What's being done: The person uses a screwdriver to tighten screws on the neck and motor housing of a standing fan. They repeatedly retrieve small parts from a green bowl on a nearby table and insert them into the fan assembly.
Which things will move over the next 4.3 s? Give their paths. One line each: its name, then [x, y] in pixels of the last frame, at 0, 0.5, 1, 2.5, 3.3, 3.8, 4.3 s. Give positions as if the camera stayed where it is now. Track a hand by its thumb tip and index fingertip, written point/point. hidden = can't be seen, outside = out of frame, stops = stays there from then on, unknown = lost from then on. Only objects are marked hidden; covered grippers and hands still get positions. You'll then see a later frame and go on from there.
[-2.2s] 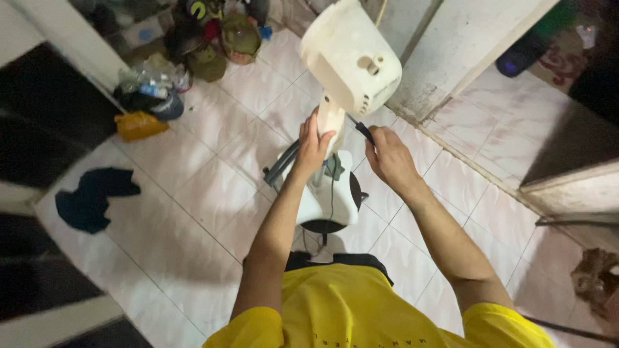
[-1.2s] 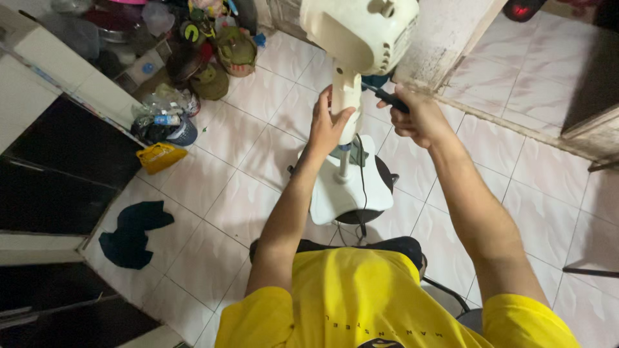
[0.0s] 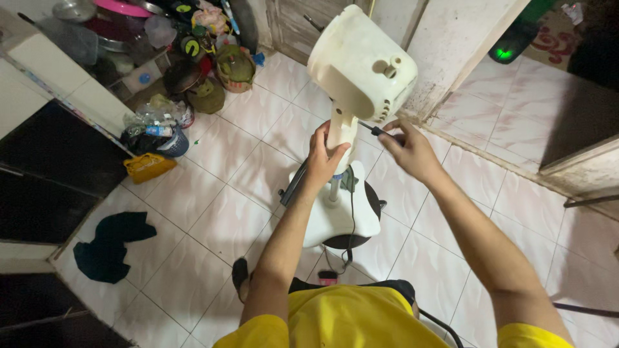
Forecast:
black-handled screwdriver: [380, 133] [380, 141] [375, 142] [376, 142] [383, 148] [377, 142] [384, 149]
right hand: [387, 138]/[387, 131] [379, 146]/[377, 139] [379, 142]/[374, 154] [382, 148]/[380, 137] [383, 148]/[382, 141] [379, 155]/[373, 144] [400, 136]/[390, 134]

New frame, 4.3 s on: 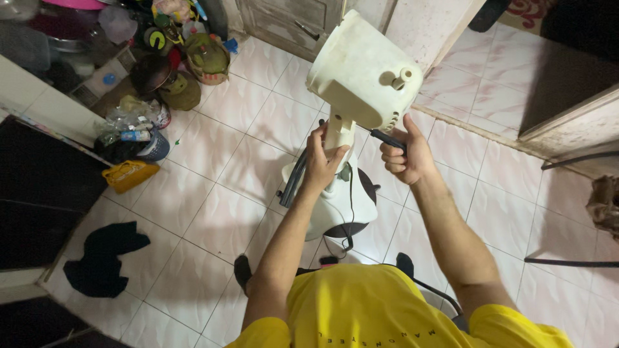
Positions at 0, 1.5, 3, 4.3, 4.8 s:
left hand: [347, 147]/[328, 123] [358, 131]/[340, 109] stops
right hand: [400, 123]/[390, 122] [382, 135]/[380, 151] [384, 138]/[382, 151] [383, 139]/[379, 153] [379, 148]/[381, 139]

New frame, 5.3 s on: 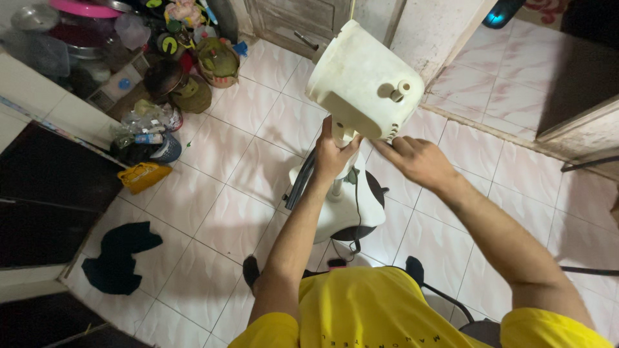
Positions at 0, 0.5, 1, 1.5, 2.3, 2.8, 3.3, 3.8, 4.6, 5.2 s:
black-handled screwdriver: [382, 141] [390, 145] [377, 144] [403, 151] [358, 136] [376, 132] [376, 136] [375, 143] [368, 127] [374, 119]
left hand: [362, 134]/[341, 113] [363, 135]/[341, 113] [361, 134]/[343, 115] [368, 143]/[355, 120] [350, 146]/[323, 123] [352, 148]/[326, 126] [353, 140]/[335, 116] [354, 141]/[340, 120] [350, 140]/[330, 120] [352, 141]/[333, 125]
right hand: [383, 162]/[385, 148] [385, 149]/[386, 136] [384, 142]/[382, 156] [407, 154]/[403, 164] [355, 120]/[345, 117] [373, 135]/[361, 132] [372, 140]/[364, 131] [373, 146]/[364, 136] [369, 123]/[361, 123] [375, 119]/[366, 113]

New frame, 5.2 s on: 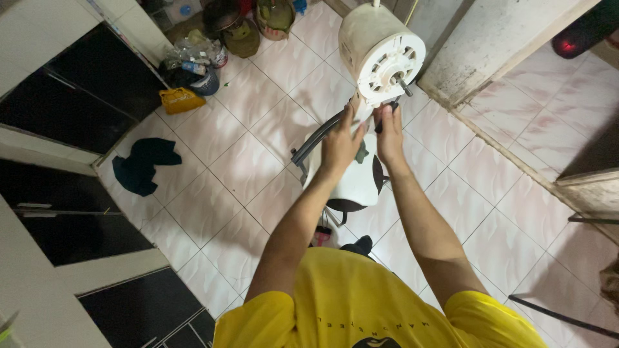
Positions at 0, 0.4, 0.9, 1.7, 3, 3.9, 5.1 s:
black-handled screwdriver: [389, 108] [436, 91] [436, 99] [410, 125] [394, 140] [402, 126] [445, 66]
white standing fan without blades: [364, 110] [370, 111] [371, 115] [373, 124] [376, 126] [374, 113] [373, 112]
left hand: [361, 122]/[348, 102] [385, 88]/[372, 47] [363, 104]/[347, 74] [357, 132]/[356, 121] [380, 131]/[370, 106] [379, 123]/[376, 96] [388, 101]/[354, 59]
right hand: [390, 108]/[384, 100] [436, 96]/[424, 93] [434, 104]/[429, 95] [407, 125]/[400, 120] [392, 140]/[384, 132] [400, 127]/[396, 114] [446, 70]/[432, 73]

